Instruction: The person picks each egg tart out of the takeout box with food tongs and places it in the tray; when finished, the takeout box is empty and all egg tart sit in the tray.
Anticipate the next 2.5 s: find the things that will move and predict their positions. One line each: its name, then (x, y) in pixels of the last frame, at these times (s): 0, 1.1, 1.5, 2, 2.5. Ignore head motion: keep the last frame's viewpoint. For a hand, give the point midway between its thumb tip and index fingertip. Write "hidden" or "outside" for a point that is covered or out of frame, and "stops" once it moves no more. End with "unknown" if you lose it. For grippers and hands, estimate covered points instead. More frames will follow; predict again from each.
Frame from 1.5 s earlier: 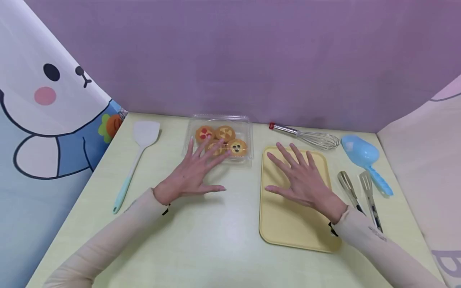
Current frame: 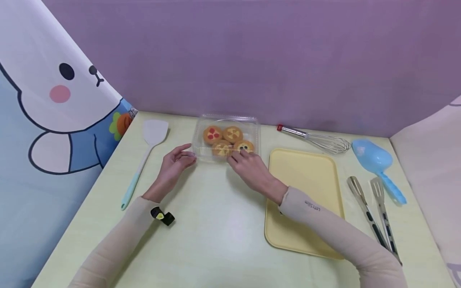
left hand: (190, 151) (191, 152) (191, 153) (190, 154) (190, 134)
right hand: (232, 159) (230, 159) (230, 157) (232, 152) (249, 135)

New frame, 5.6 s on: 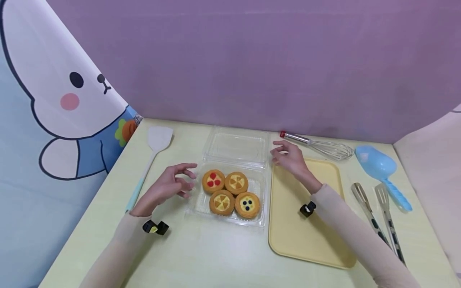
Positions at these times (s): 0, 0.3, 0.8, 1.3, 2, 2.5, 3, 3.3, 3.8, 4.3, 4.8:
metal food tongs: (380, 218) (380, 218) (380, 218) (380, 218) (373, 217) (368, 209) (338, 178) (312, 171) (277, 164) (255, 169) (242, 170)
right hand: (272, 147) (286, 153) (335, 172) (377, 198) (375, 208) (368, 198) (335, 178) (307, 169) (267, 168) (245, 182) (236, 186)

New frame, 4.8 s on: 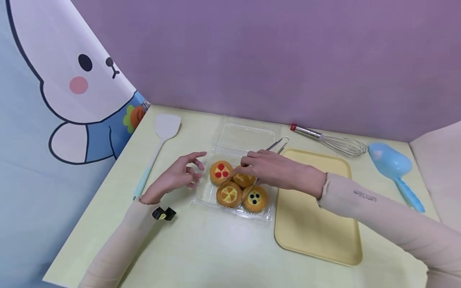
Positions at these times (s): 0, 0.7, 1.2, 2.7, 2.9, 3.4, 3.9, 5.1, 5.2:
metal food tongs: (254, 167) (247, 165) (243, 163) (246, 169) (246, 170) (248, 169) (277, 160) (334, 155) (334, 155)
egg tart with yellow wedge topping: (229, 194) (229, 194) (228, 193) (227, 194) (226, 194) (225, 191) (245, 174) (298, 159) (298, 159)
right hand: (244, 181) (238, 174) (235, 171) (234, 175) (235, 175) (239, 174) (263, 167) (317, 158) (317, 158)

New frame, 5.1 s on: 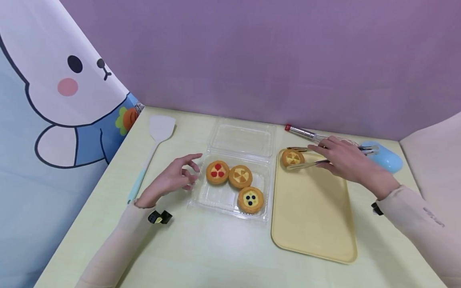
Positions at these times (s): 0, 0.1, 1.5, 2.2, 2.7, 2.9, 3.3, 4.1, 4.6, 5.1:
metal food tongs: (328, 154) (328, 154) (329, 155) (332, 155) (296, 158) (280, 162) (256, 167) (245, 175) (243, 180) (243, 180)
egg tart with red topping: (218, 172) (218, 172) (218, 172) (218, 172) (218, 172) (218, 172) (218, 172) (213, 185) (213, 191) (212, 191)
right hand: (312, 157) (311, 157) (312, 157) (314, 157) (278, 161) (263, 164) (239, 169) (229, 181) (229, 186) (228, 186)

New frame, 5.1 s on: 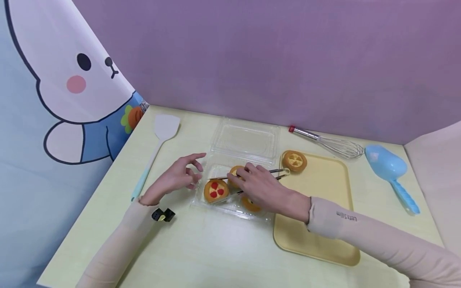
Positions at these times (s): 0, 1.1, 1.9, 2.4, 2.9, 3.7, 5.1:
metal food tongs: (247, 180) (292, 168) (376, 170) (377, 177) (381, 179) (381, 178) (287, 170)
egg tart with red topping: (216, 190) (251, 168) (331, 160) (333, 168) stops
right hand: (232, 186) (273, 169) (354, 166) (356, 174) (359, 177) (360, 175) (270, 171)

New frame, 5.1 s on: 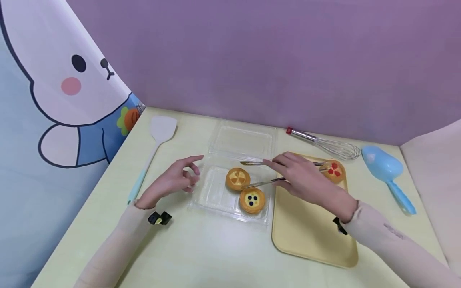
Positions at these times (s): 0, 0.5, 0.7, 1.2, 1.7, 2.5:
metal food tongs: (285, 172) (274, 173) (270, 173) (265, 175) (260, 176) (255, 178)
egg tart with yellow wedge topping: (238, 179) (237, 179) (233, 179) (229, 180) (228, 181) (224, 183)
right hand: (267, 172) (256, 176) (252, 176) (247, 178) (242, 178) (239, 180)

